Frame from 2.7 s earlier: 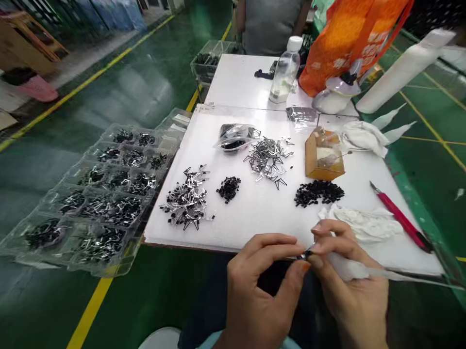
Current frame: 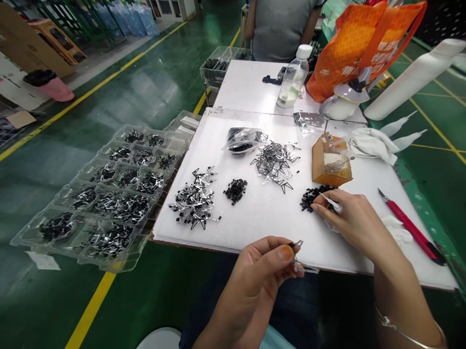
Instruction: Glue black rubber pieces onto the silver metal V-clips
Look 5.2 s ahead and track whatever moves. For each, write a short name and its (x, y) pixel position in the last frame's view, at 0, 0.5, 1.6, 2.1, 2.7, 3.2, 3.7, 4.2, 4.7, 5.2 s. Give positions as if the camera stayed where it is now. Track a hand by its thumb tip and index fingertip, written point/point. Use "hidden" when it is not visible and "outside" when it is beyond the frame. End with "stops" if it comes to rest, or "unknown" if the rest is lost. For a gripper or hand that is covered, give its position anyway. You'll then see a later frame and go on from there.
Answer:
silver metal V-clip: (299, 256) (299, 255) (287, 233) (291, 236) (299, 241) (301, 244) (313, 252) (319, 247) (305, 249) (288, 239)
small white glue bottle with long nozzle: (335, 206) (334, 208) (375, 244) (357, 264) (356, 270) (351, 272) (346, 275) (349, 273) (349, 274) (379, 167)
small black rubber piece: (292, 245) (290, 242) (277, 230) (280, 233) (286, 234) hidden hidden hidden (295, 248) (275, 239)
small black rubber piece: hidden hidden (347, 220) (337, 242) (335, 249) (332, 255) (317, 254) (319, 250) (312, 247) (298, 242)
left hand: (296, 241)/(293, 242) (295, 242)/(292, 249) (290, 233)/(279, 215) (290, 237)/(282, 217) (295, 243)/(293, 224) (293, 246)/(297, 229) (297, 257)/(316, 239) (295, 258)/(322, 243) (290, 252)/(304, 233) (290, 240)/(276, 224)
right hand: (311, 199)/(315, 208) (315, 201)/(316, 208) (345, 218)/(343, 214) (339, 240)/(334, 233) (328, 248)/(330, 243) (326, 252)/(334, 255) (312, 256)/(323, 259) (310, 253)/(321, 253) (309, 252)/(319, 241) (347, 149)/(341, 156)

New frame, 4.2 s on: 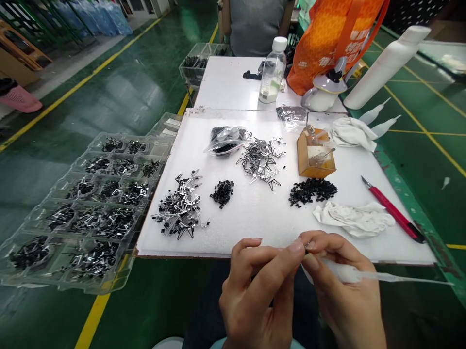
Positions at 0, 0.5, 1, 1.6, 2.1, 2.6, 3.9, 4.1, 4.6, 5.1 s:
silver metal V-clip: (305, 247) (291, 251) (273, 244) (279, 248) (280, 253) (299, 256) hidden hidden hidden hidden
small white glue bottle with long nozzle: (336, 271) (336, 273) (359, 158) (385, 252) (386, 170) (332, 266) (373, 261) hidden hidden hidden
long thin metal needle: (323, 153) (323, 153) (322, 154) (338, 237) (341, 152) (323, 154) stops
small black rubber piece: hidden (281, 253) (260, 246) (266, 249) (268, 253) hidden hidden hidden hidden hidden
small black rubber piece: (306, 251) (298, 249) (283, 247) (289, 250) (292, 255) (302, 257) hidden hidden hidden hidden
left hand: (283, 261)/(305, 246) (277, 255)/(287, 237) (275, 245)/(261, 229) (275, 248)/(269, 235) (270, 255)/(272, 237) (274, 266)/(297, 258) (174, 216)/(172, 207) (176, 212)/(170, 202) (267, 181)/(274, 171) (269, 185)/(278, 180)
right hand: (298, 254)/(309, 253) (296, 253)/(306, 241) (328, 142)/(323, 150) (417, 229)/(386, 241) (369, 139)/(351, 144) (309, 256)/(295, 241) (378, 235)/(365, 209) unknown

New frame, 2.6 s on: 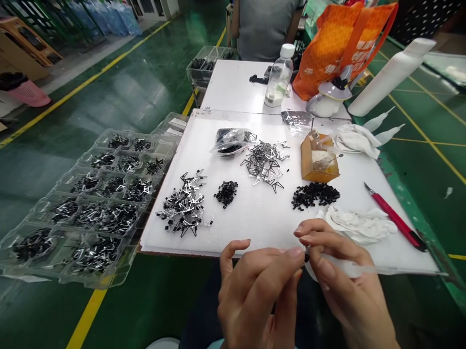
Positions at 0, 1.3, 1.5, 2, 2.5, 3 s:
silver metal V-clip: hidden hidden hidden hidden (280, 185) (267, 196)
small white glue bottle with long nozzle: (336, 268) (375, 267) hidden hidden hidden (431, 275)
left hand: (278, 265)/(302, 257) (179, 213)/(177, 204) (181, 209)/(176, 199) (271, 182)/(278, 174) (273, 187)/(282, 182) (261, 194)/(267, 191)
right hand: (313, 257)/(300, 242) (380, 241)/(367, 215) unknown

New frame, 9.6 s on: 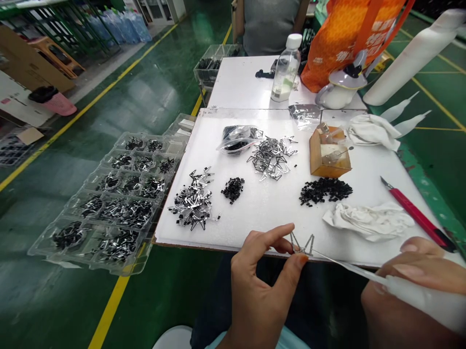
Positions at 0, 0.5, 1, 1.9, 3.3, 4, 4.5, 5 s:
silver metal V-clip: (302, 246) (302, 246) (299, 245) (272, 251) (292, 241) (305, 244) stops
small white glue bottle with long nozzle: hidden (419, 298) (319, 236) (252, 194) (357, 262) (339, 260) (342, 261) (347, 261)
small black rubber piece: hidden hidden hidden hidden (329, 245) (305, 248) stops
left hand: (298, 251)/(296, 226) (296, 252)/(297, 227) (294, 249)/(294, 225) (264, 254)/(263, 231) (282, 243)/(289, 240) (294, 247)/(307, 246) (298, 250)/(309, 248) (301, 250)/(308, 253)

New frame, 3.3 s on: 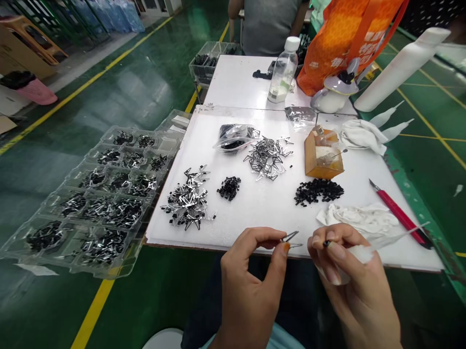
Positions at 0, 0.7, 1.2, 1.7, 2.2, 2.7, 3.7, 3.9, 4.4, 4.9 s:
silver metal V-clip: (291, 240) (303, 243) (305, 243) (306, 245) (296, 247) (285, 244) (277, 241) (272, 239) (282, 241) (282, 239)
small white glue bottle with long nozzle: (353, 260) (335, 258) (338, 259) (342, 260) (371, 179) (378, 178) (393, 176) (362, 181) (324, 207) (347, 250)
long thin metal needle: (331, 155) (331, 155) (331, 155) (331, 155) (331, 155) (337, 155) (352, 155) (331, 154) stops
small black rubber piece: (326, 243) (302, 247) (304, 247) (305, 247) (292, 245) (280, 239) (270, 234) (265, 232) (274, 229) (273, 230)
left hand: (280, 242)/(287, 239) (292, 246)/(305, 245) (297, 249)/(308, 247) (299, 249)/(306, 252) (286, 245)/(290, 248) (280, 240)/(279, 242) (272, 228)/(270, 236) (266, 227)/(265, 234) (281, 228)/(273, 231) (278, 227)/(282, 216)
right hand: (326, 238)/(328, 244) (299, 246)/(305, 250) (302, 242)/(305, 247) (303, 247)/(309, 250) (337, 162)/(347, 150) unknown

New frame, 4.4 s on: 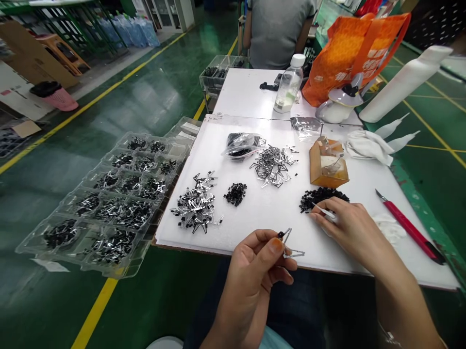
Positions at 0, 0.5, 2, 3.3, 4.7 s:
silver metal V-clip: (288, 246) (288, 245) (299, 242) (314, 252) (294, 240)
small white glue bottle with long nozzle: (330, 215) (353, 258) (344, 274) (344, 277) (386, 201)
small black rubber piece: hidden (329, 233) (332, 247) (315, 255) (303, 244)
left hand: (287, 233)/(280, 237) (284, 233)/(287, 223) (299, 243)/(295, 221) (303, 258)/(323, 236) (293, 241)/(288, 224)
right hand: (311, 208)/(313, 215) (330, 230)/(325, 226) (331, 245)/(329, 243) (312, 258)/(321, 258) (354, 176)/(358, 166)

